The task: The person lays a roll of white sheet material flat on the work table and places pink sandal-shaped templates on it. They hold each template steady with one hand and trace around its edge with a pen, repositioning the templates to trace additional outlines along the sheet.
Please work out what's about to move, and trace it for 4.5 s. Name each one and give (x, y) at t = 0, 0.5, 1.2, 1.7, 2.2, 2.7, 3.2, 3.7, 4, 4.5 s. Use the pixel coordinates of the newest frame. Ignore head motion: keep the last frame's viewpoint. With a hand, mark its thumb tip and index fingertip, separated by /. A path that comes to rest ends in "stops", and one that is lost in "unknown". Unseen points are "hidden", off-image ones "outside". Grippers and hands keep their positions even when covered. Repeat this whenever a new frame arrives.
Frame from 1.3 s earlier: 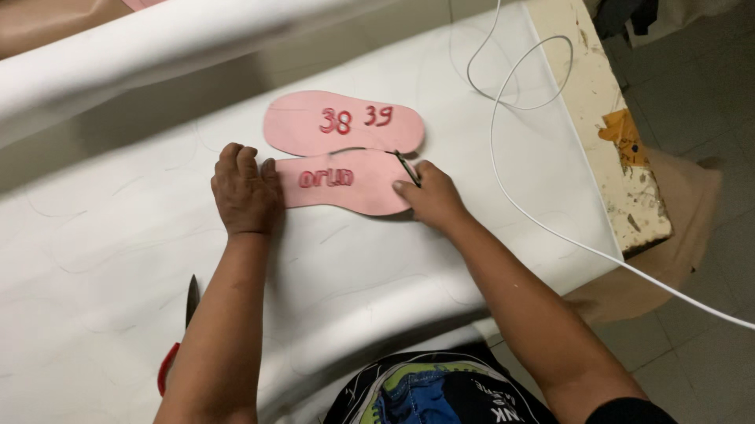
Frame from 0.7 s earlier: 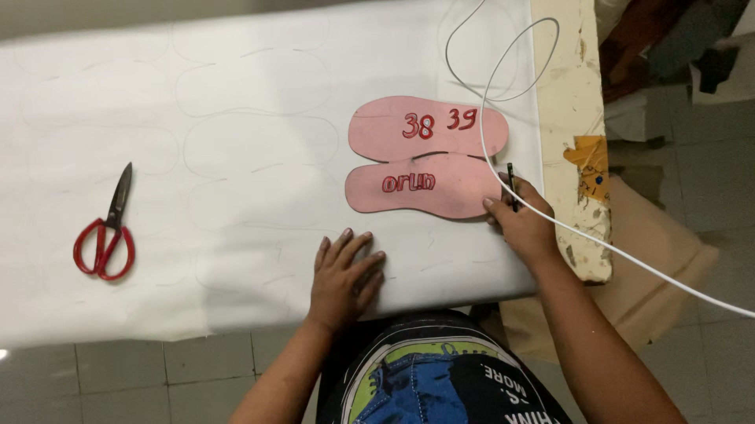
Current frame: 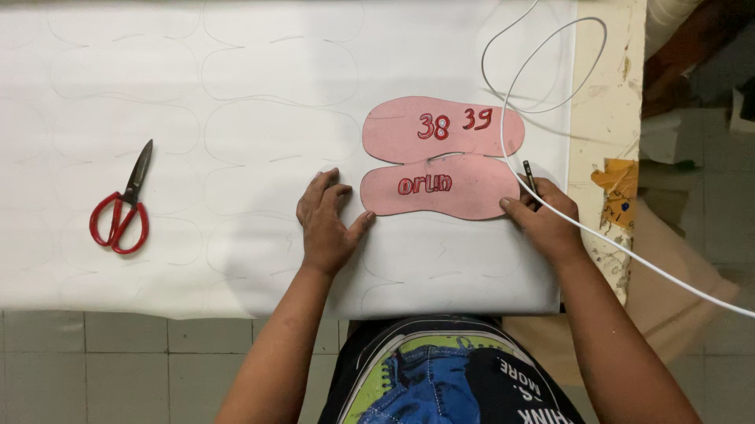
black pen: (531, 184) (532, 183) (534, 181) (530, 180) (520, 180) (402, 173) (376, 159) (372, 127) (399, 96) (558, 139)
left hand: (371, 216)/(348, 190) (364, 213)/(348, 203) (368, 217)/(359, 192) (370, 218)/(361, 194) (392, 218)/(400, 201) (467, 261)/(463, 209) (459, 257)/(458, 212) (457, 252)/(458, 213) (456, 256)/(457, 211) (455, 253)/(458, 205)
right hand: (505, 203)/(519, 198) (504, 201)/(518, 187) (508, 201)/(515, 188) (510, 201)/(517, 189) (512, 201)/(523, 190) (390, 187)/(395, 186) (366, 168)/(374, 168) (367, 145)/(374, 143) (388, 102)/(393, 102) (542, 138)/(546, 136)

